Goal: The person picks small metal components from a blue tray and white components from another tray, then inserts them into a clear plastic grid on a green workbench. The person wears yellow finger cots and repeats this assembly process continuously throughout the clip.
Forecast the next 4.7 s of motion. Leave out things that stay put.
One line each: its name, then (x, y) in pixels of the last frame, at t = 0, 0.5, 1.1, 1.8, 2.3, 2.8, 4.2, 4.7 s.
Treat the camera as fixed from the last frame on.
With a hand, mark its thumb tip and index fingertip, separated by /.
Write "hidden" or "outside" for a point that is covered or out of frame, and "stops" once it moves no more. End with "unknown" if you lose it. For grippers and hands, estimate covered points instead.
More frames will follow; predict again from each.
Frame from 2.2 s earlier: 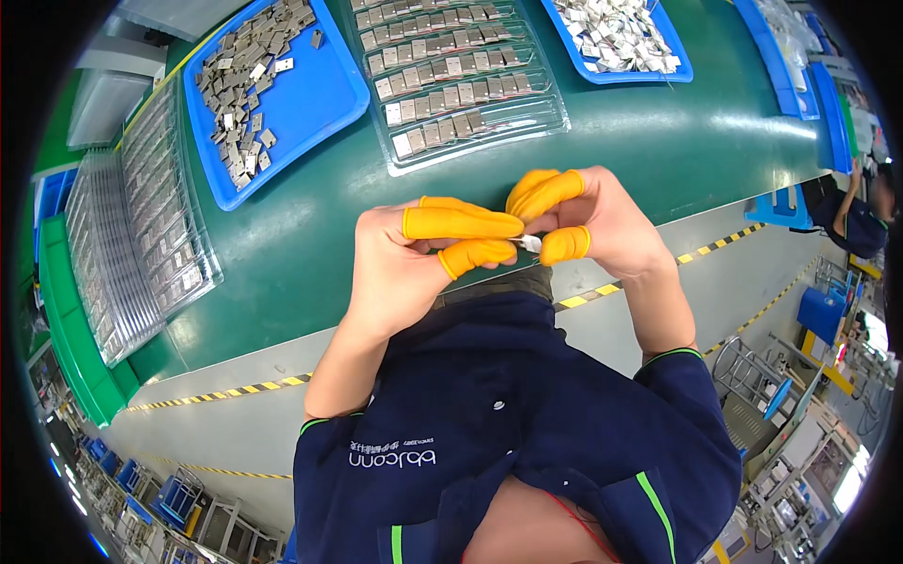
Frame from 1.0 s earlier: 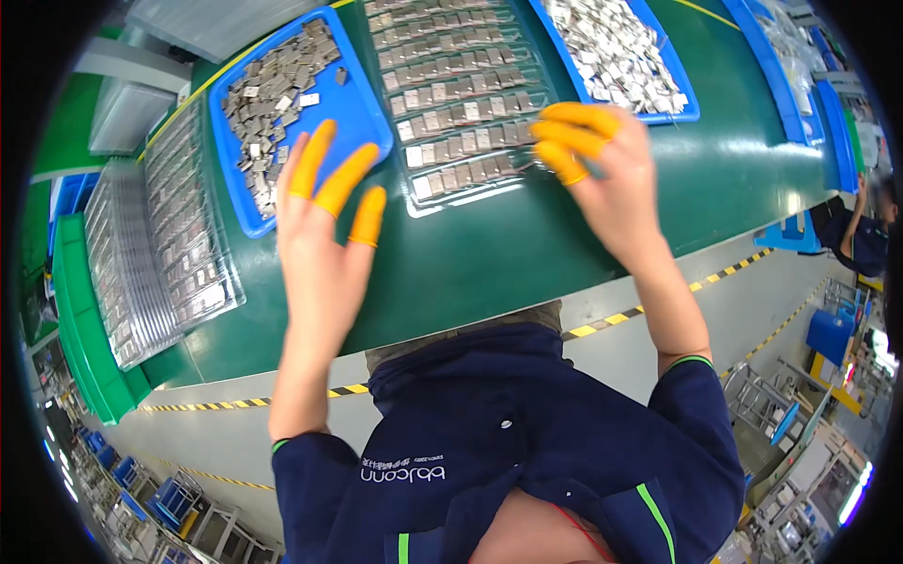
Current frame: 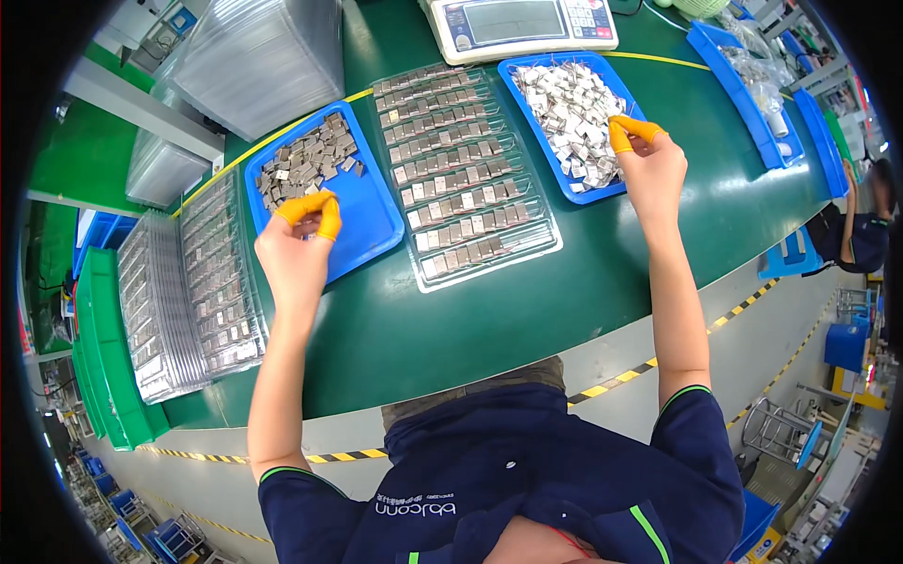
small metal shell: hidden hidden (342, 240) (441, 279) (477, 320) (489, 296) (508, 241) (508, 241)
white wired component: hidden (609, 152) (610, 145) (472, 276) (485, 324) (496, 297) hidden hidden
left hand: (335, 208)/(327, 195) (344, 234)/(343, 217) (336, 249)/(326, 222) (434, 295)/(426, 270) (468, 335)/(465, 309) (480, 312)/(473, 285) (307, 275)/(300, 253) (426, 293)/(431, 275)
right hand: (613, 134)/(621, 120) (607, 155)/(612, 142) (606, 160)/(604, 139) (478, 281)/(466, 257) (488, 331)/(483, 300) (501, 310)/(497, 288) (592, 173)/(594, 150) (527, 253)/(524, 239)

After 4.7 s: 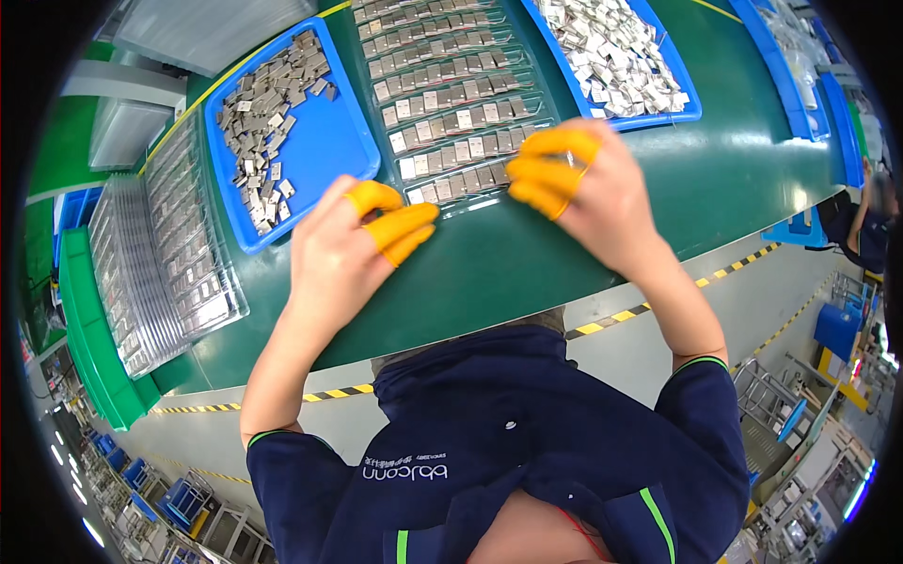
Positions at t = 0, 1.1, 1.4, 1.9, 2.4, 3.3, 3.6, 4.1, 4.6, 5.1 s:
small metal shell: hidden hidden hidden hidden hidden (273, 166) (279, 146) (345, 191) (445, 206) (477, 242)
white wired component: hidden hidden hidden hidden hidden (649, 55) (604, 67) (511, 161) (463, 198) (487, 237)
left hand: (413, 230)/(419, 208) (442, 227)/(454, 202) (437, 230)/(450, 205) (438, 221)/(451, 199) (241, 161)/(234, 143) (273, 183)/(262, 163) (288, 166)/(273, 137) (353, 208)/(345, 175) (437, 224)/(429, 200) (466, 258)/(462, 240)
right hand: (537, 186)/(534, 168) (521, 209)/(501, 187) (524, 208)/(499, 187) (562, 168)/(554, 142) (617, 75)/(626, 48) (661, 56)/(657, 50) (619, 76)/(614, 56) (515, 168)/(513, 138) (484, 201)/(481, 173) (500, 249)/(492, 221)

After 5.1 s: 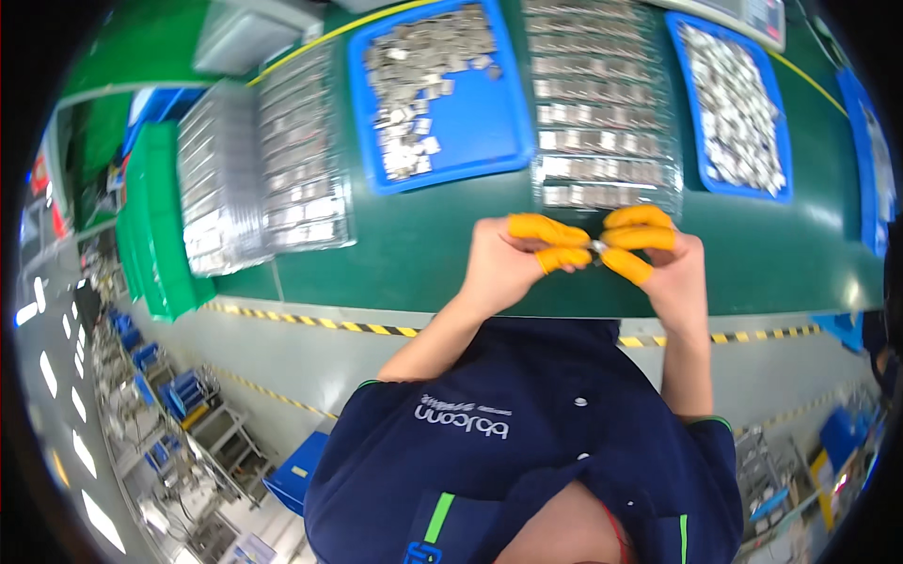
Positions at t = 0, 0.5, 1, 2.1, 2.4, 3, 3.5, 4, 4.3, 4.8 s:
small metal shell: (588, 247) (554, 302) (608, 268) (629, 245) (642, 195) stops
white wired component: (598, 247) (564, 305) hidden hidden hidden hidden hidden hidden hidden hidden
left hand: (576, 258)/(576, 241) (548, 306)/(549, 291) (591, 266)/(598, 252) (621, 229)/(620, 228) (552, 192)/(577, 179) (533, 196)/(555, 200) (553, 207)/(568, 209) (575, 218)/(584, 214) (575, 219)/(582, 214) (433, 144)/(432, 127)
right hand: (606, 260)/(606, 235) (571, 317)/(555, 291) (617, 280)/(620, 263) (643, 249)/(654, 236) (661, 211)/(664, 200) (658, 213)/(662, 199) (647, 212)/(652, 195) (648, 216)/(651, 200) (648, 216)/(653, 200) (727, 155)/(738, 132)

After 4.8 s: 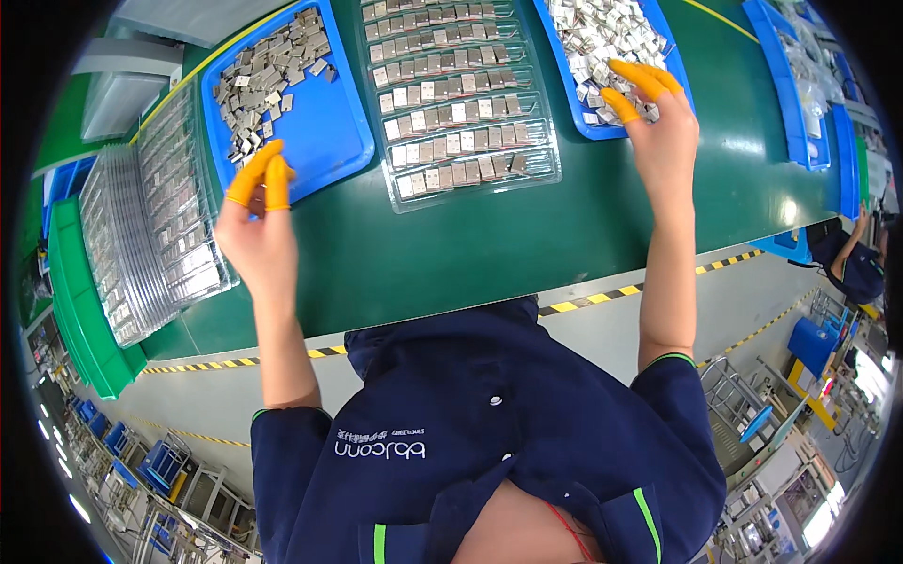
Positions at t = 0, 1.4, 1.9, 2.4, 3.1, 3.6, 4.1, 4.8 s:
small metal shell: hidden hidden hidden hidden (293, 124) (418, 187) (449, 235) (481, 293)
white wired component: hidden (658, 83) (667, 137) (549, 189) (540, 184) (522, 189) (471, 237) (493, 294)
left hand: (280, 166)/(276, 148) (298, 114)/(277, 105) (298, 125)/(292, 112) (299, 133)/(290, 123) (287, 138)/(277, 123) (409, 209)/(402, 173) (440, 253)/(436, 224) (465, 306)/(465, 278)
right hand: (610, 96)/(619, 69) (660, 99)/(668, 85) (661, 147)/(669, 132) (557, 201)/(556, 179) (549, 194)/(548, 172) (530, 202)/(533, 169) (495, 245)/(494, 218) (490, 304)/(478, 269)

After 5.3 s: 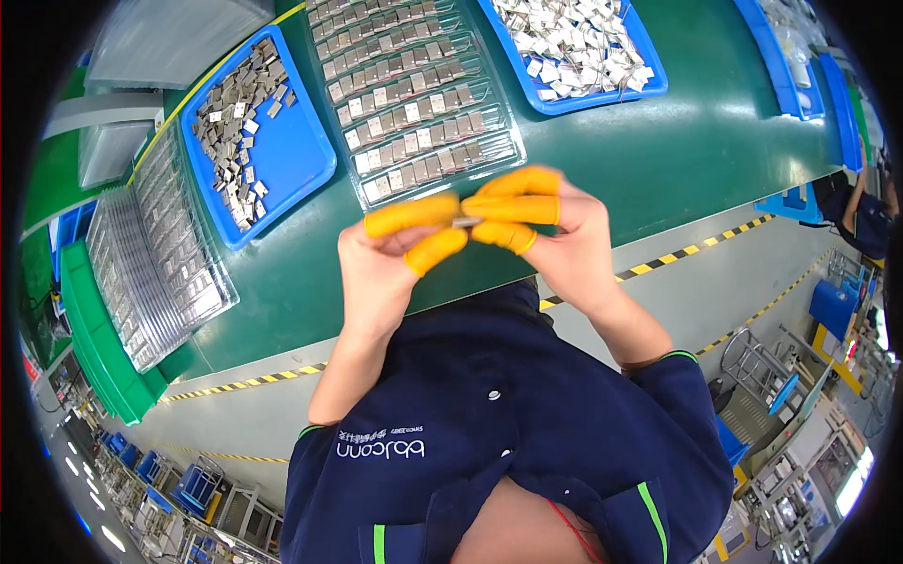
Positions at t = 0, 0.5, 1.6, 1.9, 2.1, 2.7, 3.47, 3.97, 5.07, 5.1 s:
small metal shell: (464, 221) (478, 214) (483, 202) (510, 219) (519, 220) (485, 171) hidden hidden (489, 147) (489, 147)
left hand: (453, 228)/(443, 197) (465, 213)/(479, 198) (475, 206)/(466, 178) (503, 231)/(501, 203) (509, 229)/(509, 204) (466, 177)/(442, 130) (470, 206)/(479, 155) (493, 221)/(486, 165) (368, 212)/(334, 173) (367, 212)/(331, 174)
right hand: (486, 237)/(478, 211) (492, 227)/(497, 195) (510, 210)/(499, 192) (531, 242)/(520, 224) (540, 238)/(531, 219) (523, 188)/(513, 168) (530, 156)/(521, 143) (533, 161)/(525, 141) (516, 159)/(523, 113) (513, 156)/(521, 111)

